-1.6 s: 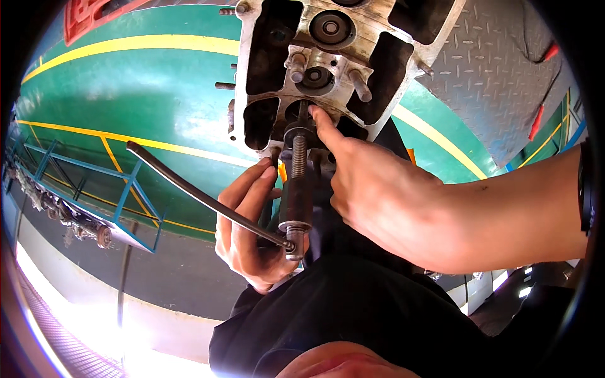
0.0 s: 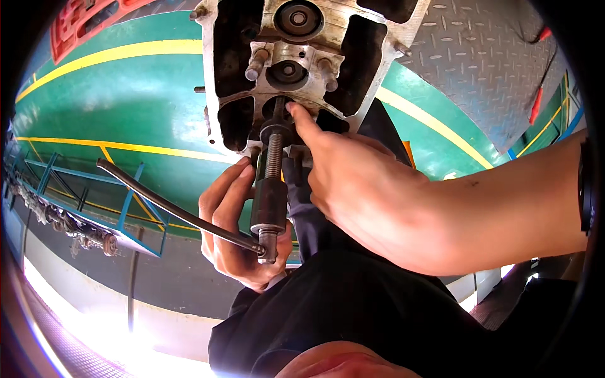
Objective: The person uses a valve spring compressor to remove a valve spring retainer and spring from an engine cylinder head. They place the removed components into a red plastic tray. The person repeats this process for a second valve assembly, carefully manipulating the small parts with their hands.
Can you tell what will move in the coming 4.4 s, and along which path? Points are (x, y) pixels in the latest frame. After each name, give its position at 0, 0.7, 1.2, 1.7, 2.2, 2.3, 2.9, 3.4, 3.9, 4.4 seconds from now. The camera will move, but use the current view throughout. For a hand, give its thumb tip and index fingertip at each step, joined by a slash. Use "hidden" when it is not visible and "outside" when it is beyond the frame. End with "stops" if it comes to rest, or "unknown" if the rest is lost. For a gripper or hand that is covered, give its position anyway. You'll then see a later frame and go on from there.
flexible magnetic pickup tool with red handle: (527, 42) (527, 42) (527, 42) (520, 28) (522, 36) stops
valve spring compressor: (269, 203) (267, 205) (271, 188) (246, 207) (270, 204) (274, 209) (273, 208) (273, 208) (273, 202) (310, 198)
left hand: (290, 211)/(241, 168) (295, 227)/(239, 171) (286, 201)/(251, 158) (254, 207)/(234, 176) (291, 212)/(252, 161) (293, 211)/(252, 162) (284, 198)/(254, 158) (290, 204)/(253, 159) (298, 218)/(255, 158) (309, 219)/(261, 161)
right hand: (373, 191)/(390, 173) (368, 187)/(388, 173) (391, 200)/(406, 200) unknown

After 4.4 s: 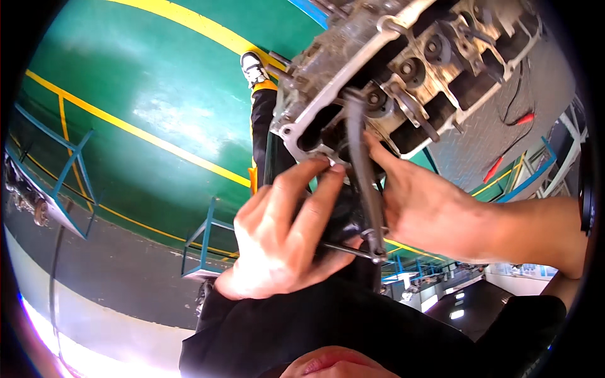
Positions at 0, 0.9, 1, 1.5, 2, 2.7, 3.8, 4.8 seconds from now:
flexible magnetic pickup tool with red handle: (505, 121) (512, 124) (513, 124) (517, 126) (531, 184) (405, 258) (384, 279) (495, 127)
valve spring compressor: (357, 213) (391, 226) (389, 226) (346, 201) (342, 216) (350, 208) stops
left hand: (348, 231)/(332, 171) (340, 203)/(345, 184) (338, 203)/(343, 184) (338, 211)/(336, 178) (317, 219)/(296, 202) (368, 259)/(370, 244) (330, 274)/(319, 265) (510, 159)/(511, 155)
right hand: (381, 249)/(380, 234) (405, 209)/(399, 188) (409, 206)/(404, 186) (538, 117)/(542, 114) (578, 169)/(575, 150) (467, 181)/(477, 145) (454, 207)/(443, 165) (475, 209)/(470, 193)

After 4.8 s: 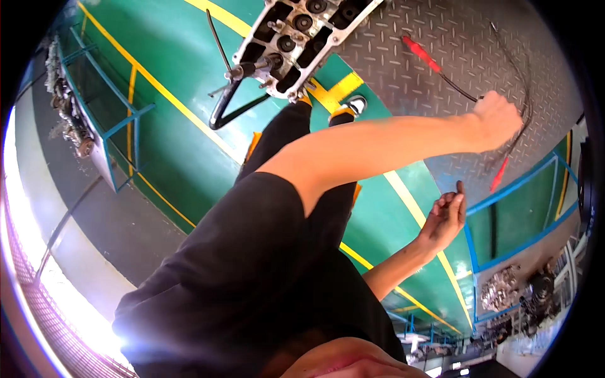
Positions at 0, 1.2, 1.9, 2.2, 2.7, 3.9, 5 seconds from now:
flexible magnetic pickup tool with red handle: (475, 100) (394, 28) hidden hidden hidden hidden hidden
small metal valve keeper: hidden hidden (208, 90) (195, 79) (206, 77) hidden (273, 57)
left hand: (500, 133)/(501, 130) (201, 86)/(203, 77) (198, 95)/(205, 86) (192, 84)/(202, 78) (197, 81)/(198, 77) (268, 66)/(274, 55) (269, 61)/(271, 52)
right hand: (463, 196)/(461, 183) (279, 104)/(292, 95) (211, 107)/(212, 92) (203, 97)/(210, 76) (224, 113)/(233, 85) (264, 93)/(275, 72) (264, 81)/(275, 69)

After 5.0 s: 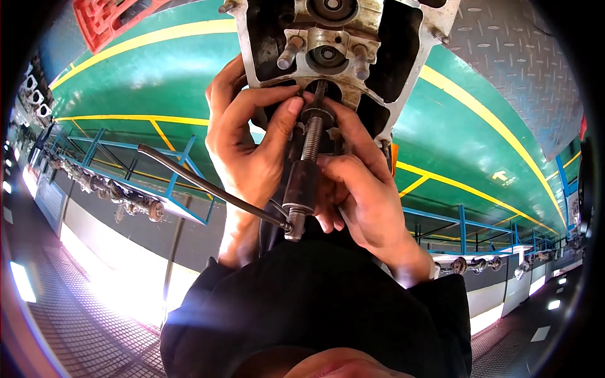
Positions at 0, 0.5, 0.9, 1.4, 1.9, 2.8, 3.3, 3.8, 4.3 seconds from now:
left hand: (299, 105)/(292, 90) (296, 107)/(288, 93) (296, 110)/(288, 96) (297, 105)/(290, 91) (283, 124)/(302, 96) (293, 140)/(311, 110) (292, 125)/(309, 99) (296, 119)/(309, 97) (301, 122)/(310, 101)
right hand: (322, 158)/(316, 106) (318, 157)/(313, 105) (318, 162)/(316, 106) (324, 160)/(320, 110) (320, 168)/(324, 108) (314, 175)/(346, 102) (323, 174)/(334, 105) (324, 171)/(334, 103) (327, 175)/(336, 105)

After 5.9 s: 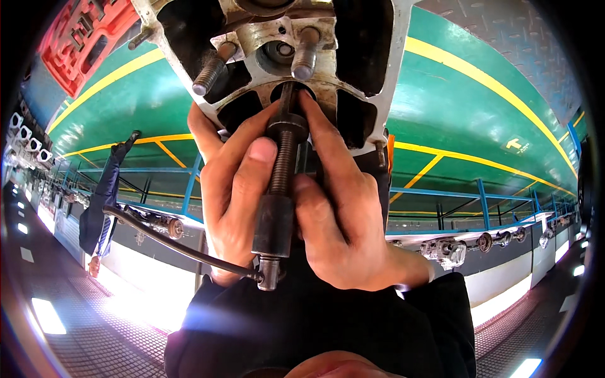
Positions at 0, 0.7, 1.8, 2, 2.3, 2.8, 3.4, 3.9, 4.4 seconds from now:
left hand: (258, 146)/(276, 110) (268, 154)/(283, 114) (219, 155)/(217, 112) (228, 153)/(226, 115) (252, 150)/(247, 101) (264, 159)/(263, 108) (279, 158)/(279, 93) (278, 168)/(272, 123) (286, 155)/(283, 104)
right hand: (316, 190)/(316, 111) (322, 174)/(316, 113) (245, 136)/(270, 117) (241, 145)/(261, 115) (265, 132)/(281, 96) (281, 137)/(300, 110) (319, 141)/(311, 109) (348, 188)/(324, 148) (385, 177)/(354, 146)

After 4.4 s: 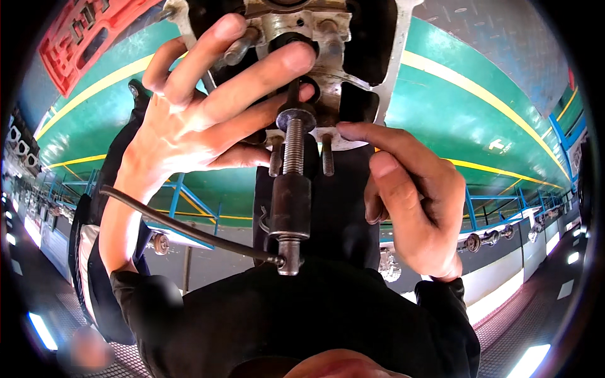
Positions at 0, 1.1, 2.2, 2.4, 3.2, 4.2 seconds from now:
left hand: (281, 147)/(278, 96) (253, 158)/(274, 111) (258, 140)/(276, 96) (261, 142)/(279, 91) (276, 145)/(277, 95) (248, 206)/(290, 136)
right hand: (386, 156)/(351, 131) (406, 157)/(368, 135) (395, 141)/(366, 135) (392, 142)/(366, 135) (394, 145)/(364, 137) (350, 176)/(336, 96)

